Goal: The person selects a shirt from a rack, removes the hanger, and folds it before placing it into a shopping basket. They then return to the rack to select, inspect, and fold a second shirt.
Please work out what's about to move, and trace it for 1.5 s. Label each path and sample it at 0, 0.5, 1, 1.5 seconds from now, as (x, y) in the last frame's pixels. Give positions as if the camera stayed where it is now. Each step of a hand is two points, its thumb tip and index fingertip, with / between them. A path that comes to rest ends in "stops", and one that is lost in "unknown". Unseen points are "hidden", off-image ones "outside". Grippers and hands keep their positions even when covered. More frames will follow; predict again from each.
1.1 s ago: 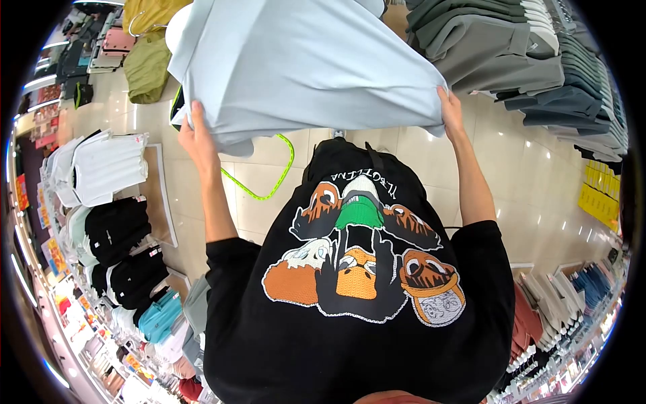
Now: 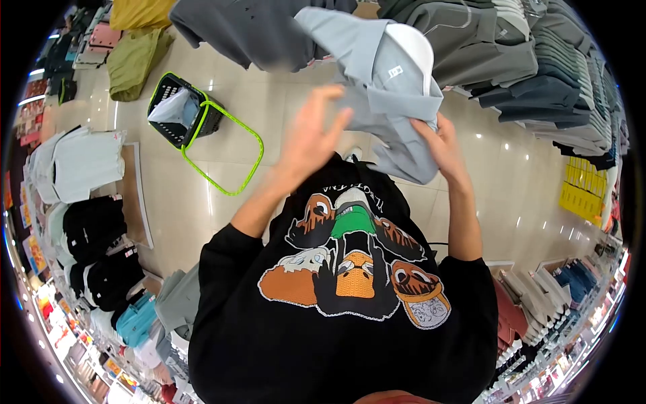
light blue polo shirt on a white hanger: (384, 96) (364, 102) (302, 73) (318, 81)
left hand: (351, 115)/(338, 92) (300, 60)/(288, 64) (229, 57)/(220, 73) (236, 52)/(228, 60)
right hand: (417, 119)/(411, 107) (451, 98)/(432, 90) (364, 150)/(375, 151) (389, 109)/(391, 119)

